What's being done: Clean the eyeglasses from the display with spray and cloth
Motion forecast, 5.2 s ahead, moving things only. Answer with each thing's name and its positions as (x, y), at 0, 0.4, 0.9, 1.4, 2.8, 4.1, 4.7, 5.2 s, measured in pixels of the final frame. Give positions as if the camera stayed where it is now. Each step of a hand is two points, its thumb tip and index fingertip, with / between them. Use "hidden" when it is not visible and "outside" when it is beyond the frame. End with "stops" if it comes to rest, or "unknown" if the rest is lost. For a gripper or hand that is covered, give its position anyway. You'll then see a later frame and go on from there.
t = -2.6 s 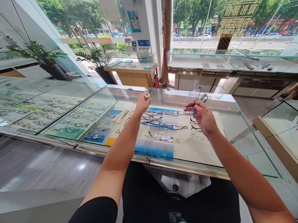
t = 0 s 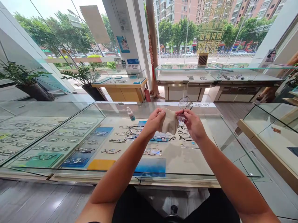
thin black-framed eyeglasses: (183, 111) (183, 114) (180, 116) (180, 115) (181, 114) (178, 116) stops
beige cleaning cloth: (169, 121) (168, 121) (164, 121) (167, 121) (173, 127) stops
left hand: (169, 110)/(163, 115) (168, 112)/(163, 116) (167, 111)/(162, 115) (168, 112)/(163, 116) (179, 120)/(171, 119) (181, 122)/(182, 120) (181, 128)/(181, 129) (177, 120)/(179, 123)
right hand: (183, 112)/(179, 113) (183, 113)/(180, 114) (177, 118)/(175, 119) (177, 116)/(175, 118) (178, 115)/(176, 116) (177, 117)/(174, 119) (179, 116)/(178, 118) (176, 118)/(176, 119)

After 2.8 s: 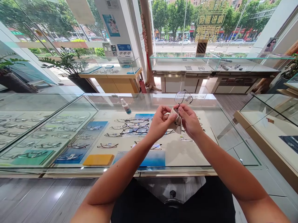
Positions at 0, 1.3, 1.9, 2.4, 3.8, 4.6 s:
thin black-framed eyeglasses: (181, 106) (177, 108) (177, 108) (177, 108) (173, 116) (169, 118)
beige cleaning cloth: (174, 121) (175, 122) (177, 122) (175, 122) (170, 113) (168, 115)
left hand: (179, 113)/(170, 112) (181, 116)/(181, 113) (181, 121)/(181, 122) (177, 113)/(178, 115) (172, 114)/(174, 112) (166, 104)/(166, 114)
right hand: (178, 107)/(175, 109) (177, 109)/(173, 112) (179, 108)/(177, 110) (176, 110)/(176, 112) (174, 116)/(175, 117) (168, 120)/(169, 122)

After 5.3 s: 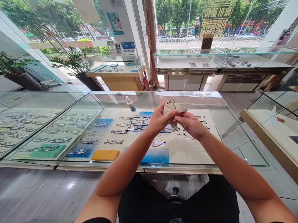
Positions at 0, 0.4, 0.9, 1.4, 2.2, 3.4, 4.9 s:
thin black-framed eyeglasses: (174, 115) (173, 116) (177, 114) (173, 115) (173, 115) (186, 102) (176, 113)
beige cleaning cloth: (173, 111) (172, 115) (174, 109) (172, 114) (172, 114) (164, 106) (171, 114)
left hand: (180, 111)/(173, 109) (171, 102)/(169, 112) (177, 112)/(176, 106) (170, 102)/(171, 112) (168, 101)/(170, 110) (152, 92)/(157, 96) (171, 102)/(167, 106)
right hand: (174, 117)/(174, 119) (171, 119)/(172, 121) (178, 114)/(178, 116) (175, 117)/(175, 119) (174, 115)/(174, 118) (188, 102)/(187, 108) (177, 112)/(177, 118)

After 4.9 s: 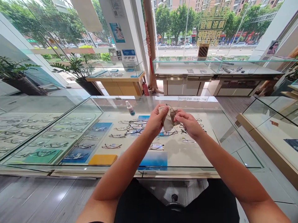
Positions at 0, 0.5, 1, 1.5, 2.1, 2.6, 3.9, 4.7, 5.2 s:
thin black-framed eyeglasses: (174, 117) (185, 105) (185, 103) (185, 100) (189, 90) (179, 74) (177, 66) (174, 65) (173, 65)
beige cleaning cloth: (169, 118) (159, 116) hidden hidden (157, 92) (146, 82) (141, 80) stops
left hand: (169, 106)/(165, 110) (171, 114)/(167, 116) unknown
right hand: (174, 116)/(175, 122) (187, 106)/(186, 112) (187, 105)/(187, 110) (187, 102)/(188, 108) (188, 88)/(191, 99) (192, 81)/(196, 65) (187, 77)/(196, 58) (185, 74)/(196, 61) (184, 74)/(195, 62)

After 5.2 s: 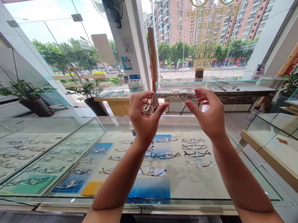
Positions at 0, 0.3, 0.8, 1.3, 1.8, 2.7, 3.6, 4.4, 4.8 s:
left hand: (169, 103)/(155, 95) (169, 102)/(155, 94) (166, 101)/(154, 91) (164, 100)/(152, 92) (163, 99)/(153, 92) (162, 99)/(153, 93) (166, 101)/(151, 95) stops

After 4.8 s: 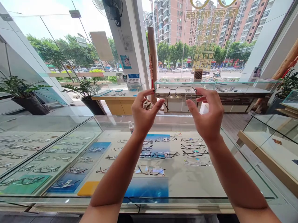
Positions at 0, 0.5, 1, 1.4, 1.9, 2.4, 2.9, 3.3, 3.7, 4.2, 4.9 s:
thin black-framed eyeglasses: (175, 92) (171, 94) (171, 95) (174, 97) (176, 98) (176, 97) (178, 104) (181, 109) (180, 110) (179, 106) (172, 110)
beige cleaning cloth: (148, 105) (146, 108) (148, 107) (150, 110) (152, 109) (153, 108) (160, 112) (160, 112) (160, 113) (162, 115) (160, 112)
left hand: (165, 100)/(155, 92) (165, 101)/(147, 91) (165, 102)/(150, 91) (167, 105)/(149, 93) (170, 104)/(155, 93) (172, 106)/(158, 92) (180, 114)/(170, 95) (181, 116)/(170, 98) (181, 117)/(169, 100) (178, 110)/(175, 115) (173, 112)/(171, 116)
right hand: (189, 101)/(193, 90) (187, 102)/(190, 90) (188, 105)/(191, 91) (197, 97)/(193, 94) (200, 95)/(197, 94) (200, 96)/(197, 94) (186, 106)/(185, 109) (185, 109)/(184, 112) (184, 109)/(183, 113) (182, 106)/(180, 110) (174, 114)/(170, 115)

